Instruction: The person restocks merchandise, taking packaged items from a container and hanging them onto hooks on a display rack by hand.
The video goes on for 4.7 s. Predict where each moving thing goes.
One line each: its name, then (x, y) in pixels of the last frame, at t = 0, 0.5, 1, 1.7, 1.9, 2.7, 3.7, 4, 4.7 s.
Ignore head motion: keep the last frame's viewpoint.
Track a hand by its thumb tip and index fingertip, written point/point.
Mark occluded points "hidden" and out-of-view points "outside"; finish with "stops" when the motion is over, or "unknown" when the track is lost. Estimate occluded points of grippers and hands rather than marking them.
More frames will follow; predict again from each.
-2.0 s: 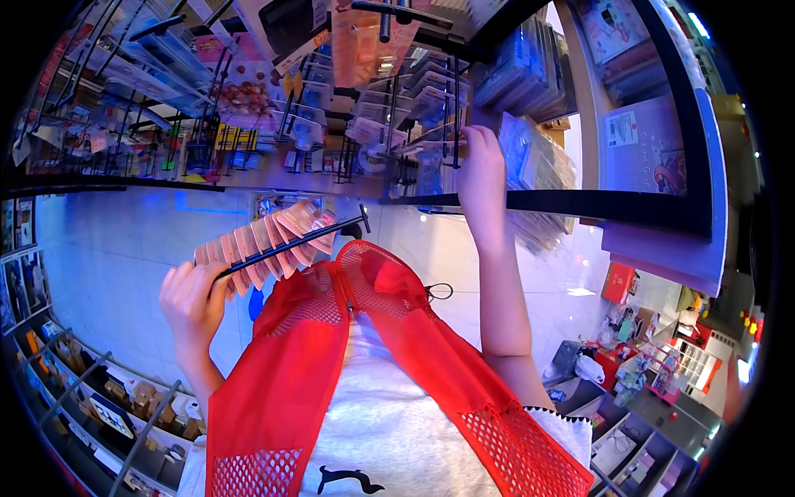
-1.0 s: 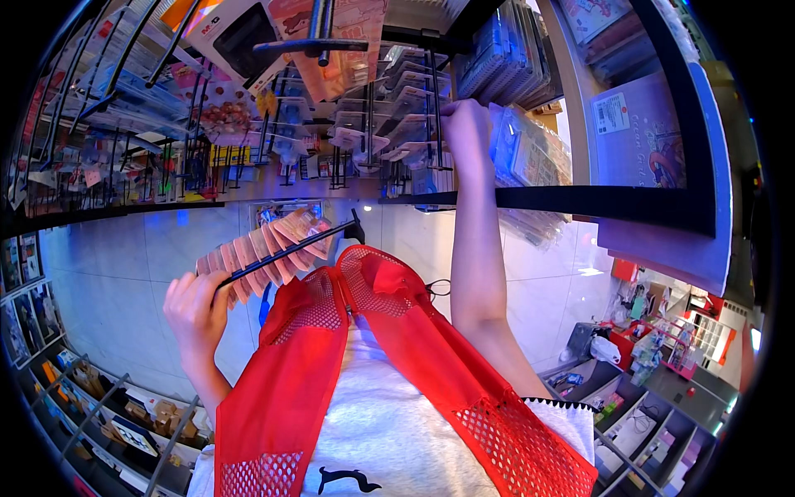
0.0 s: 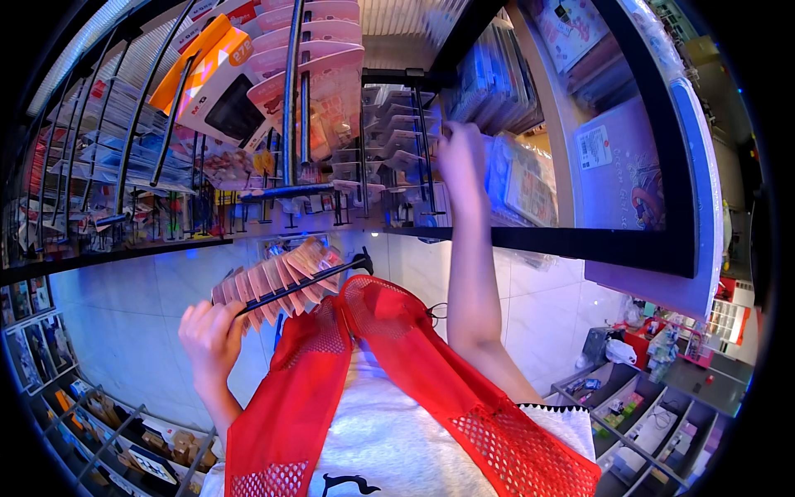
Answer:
black hook loaded with pink packets: (283, 283) (349, 330) (475, 336) (456, 65) (451, 68) (467, 79) (457, 106) (457, 106) hidden
left hand: (240, 313)/(236, 308) (274, 327)/(290, 320) (475, 294)/(525, 292) (239, 307)/(239, 288) (263, 286)/(261, 259) (423, 221)/(419, 153) (219, 369)/(228, 366) (245, 364)/(247, 364) (265, 274)/(267, 269)
right hand: (444, 133)/(446, 124) (445, 356)/(423, 342) (516, 423)/(500, 410) (525, 114)/(496, 98) (522, 108)/(513, 66) (443, 175)/(473, 131) (233, 303)/(238, 275) (274, 297)/(274, 285) (301, 265)/(302, 261)

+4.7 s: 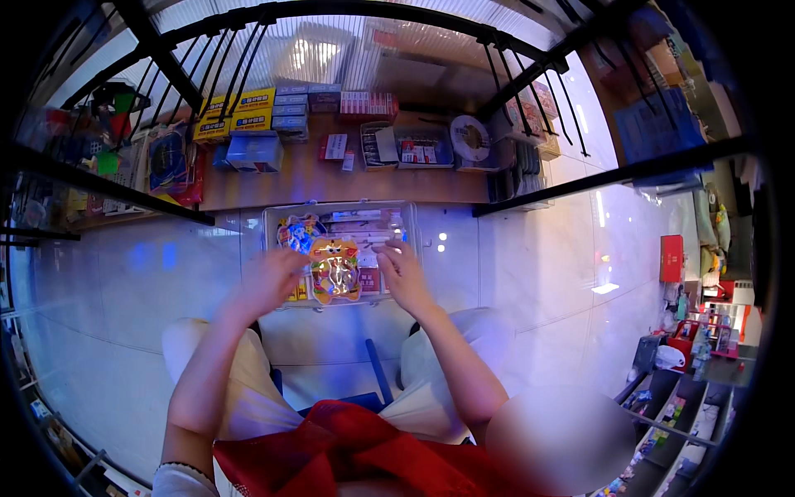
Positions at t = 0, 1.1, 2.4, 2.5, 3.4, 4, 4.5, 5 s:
black double-prong display hook: hidden hidden (636, 44) (636, 45) (544, 263) (389, 78) stops
left hand: (298, 271)/(303, 259) (321, 215)/(328, 198) (340, 445)/(328, 444) (337, 447)/(327, 447) (342, 353)/(341, 341) (351, 217)/(353, 205) (340, 240)/(340, 229) (327, 266)/(310, 244)
right hand: (379, 254)/(377, 249) (560, 157)/(581, 141) (619, 64)/(612, 57) (619, 64)/(612, 56) (535, 277)/(516, 219) (379, 88)/(372, 81) (380, 60)/(367, 68) (429, 64)/(398, 73)

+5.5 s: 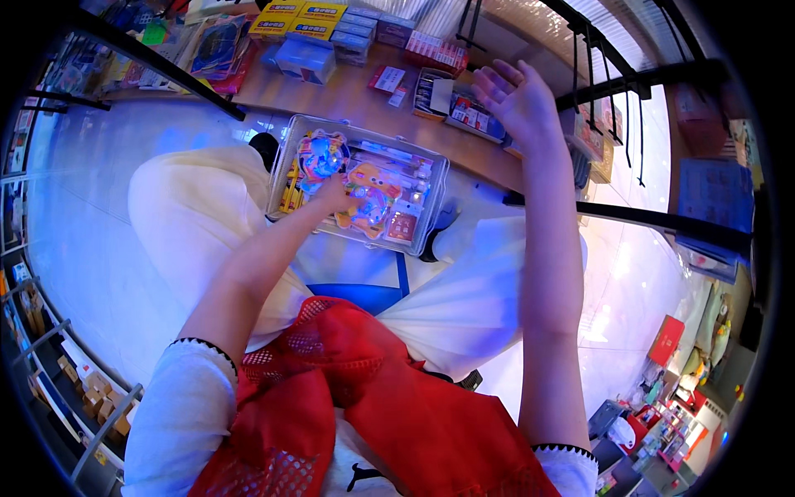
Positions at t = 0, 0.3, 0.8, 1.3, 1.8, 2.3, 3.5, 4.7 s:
orange burger-shaped eraser pack: (368, 199) (365, 192) (410, 120) (430, 85) (439, 69) (460, 4) outside outside
blue astronaut eraser pack: (322, 157) (322, 157) (322, 157) (322, 157) (322, 157) (322, 157) (324, 135) (389, 79)
left hand: (344, 202)/(324, 179) (363, 198)/(347, 193) (388, 124)/(391, 107) (426, 36)/(430, 41) (424, 21)/(424, 24) outside (303, 136)/(298, 135) (356, 74)/(356, 64)
right hand: (495, 61)/(471, 62) (510, 95)/(489, 90) (445, 101)/(437, 97) (467, 47)/(453, 54) (468, 30)/(453, 38) outside (472, 82)/(458, 81) (457, 65)/(447, 65)

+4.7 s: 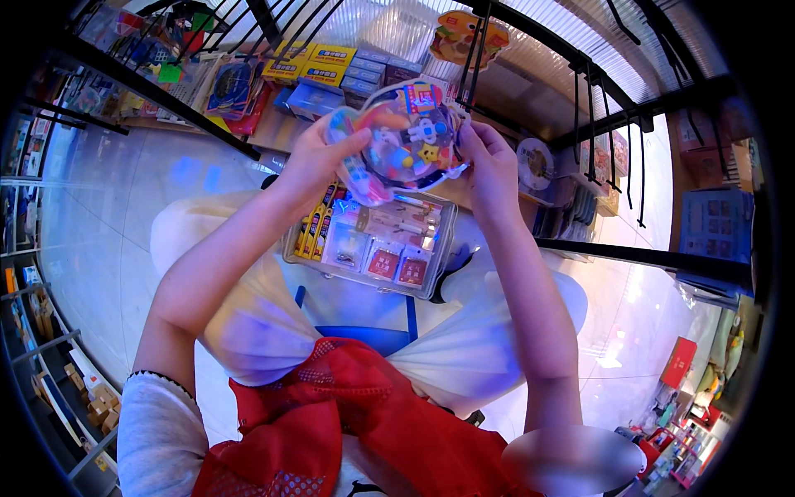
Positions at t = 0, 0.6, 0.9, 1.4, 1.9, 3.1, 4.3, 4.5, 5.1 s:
orange burger-shaped eraser pack: (468, 40) (468, 40) (468, 40) (468, 40) (468, 40) (468, 40) (463, 73) (467, 66) (466, 61)
blue astronaut eraser pack: (400, 140) (432, 158) (440, 156) (442, 142) (455, 74) (452, 101) (446, 85) (446, 85) (458, 81)
left hand: (368, 138)/(369, 124) (442, 105)/(441, 105) (442, 94)/(444, 96) (440, 89)/(439, 92) (450, 56)/(448, 52) (437, 100)/(449, 77) (447, 44)/(445, 39) (451, 36)/(451, 28) (434, 75)/(445, 64)
right hand: (465, 124)/(456, 123) (460, 107)/(459, 107) (462, 104)/(461, 104) (460, 93)/(459, 97) (483, 47)/(489, 45) (508, 61)/(510, 65) (454, 85)/(441, 77) stops

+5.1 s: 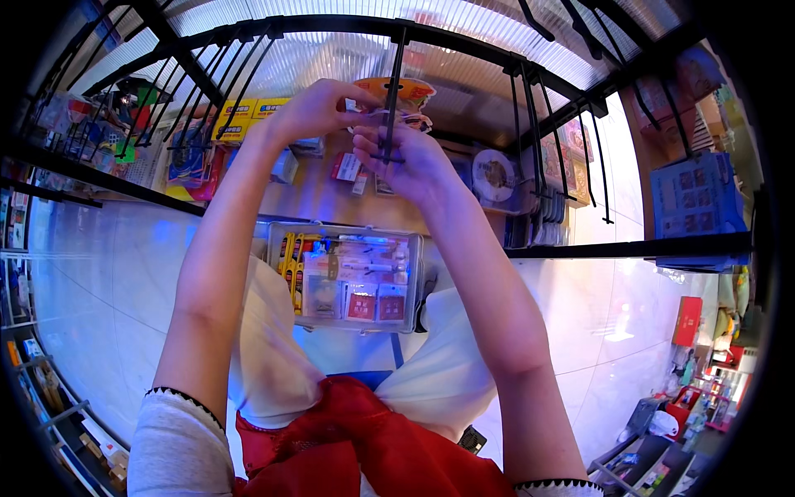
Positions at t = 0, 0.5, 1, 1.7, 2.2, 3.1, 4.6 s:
black double-prong display hook: (393, 97) (392, 94) (428, 123) (719, 407) (750, 234) (703, 154) (733, 141)
orange burger-shaped eraser pack: (395, 97) (397, 98) (396, 127) (690, 330) (701, 197) (671, 125) (687, 121)
blue astronaut eraser pack: (388, 122) (371, 123) (379, 165) (691, 398) (718, 259) (681, 159) (677, 167)
left hand: (365, 120)/(375, 104) (355, 102)/(360, 88) (312, 123)/(312, 111) (433, 245)/(443, 233) (601, 194)/(621, 169) (663, 63)/(653, 45) (298, 242)/(294, 230)
right hand: (384, 123)/(368, 121) (383, 112)/(374, 111) (406, 154)/(396, 150) (676, 328)/(660, 321) (690, 200)/(682, 191) (679, 146)/(663, 129) (639, 65)/(609, 63)

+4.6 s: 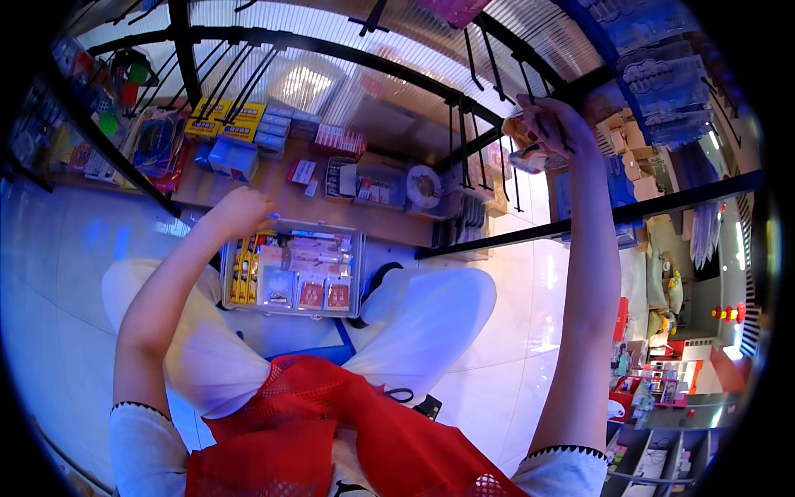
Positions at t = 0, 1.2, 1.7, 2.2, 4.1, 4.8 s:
black single-prong display hook: hidden (325, 75) (314, 101) stops
black double-prong display hook: (484, 62) (484, 62) (484, 62) (499, 84) (398, 126) (398, 126)
pink pen blister pack: (319, 256) (319, 256) (319, 256) (319, 256) (300, 239) (330, 217)
left hand: (268, 223)/(265, 213) (260, 211)/(264, 196) (266, 206)/(267, 194) (270, 202)/(274, 189) (248, 214)/(250, 200) (305, 236)/(305, 226)
right hand: (544, 96)/(523, 95) (310, 95)/(308, 99) (489, 33)/(442, 33) (489, 65)/(477, 65) (315, 253)/(318, 236) (374, 189)/(365, 186)

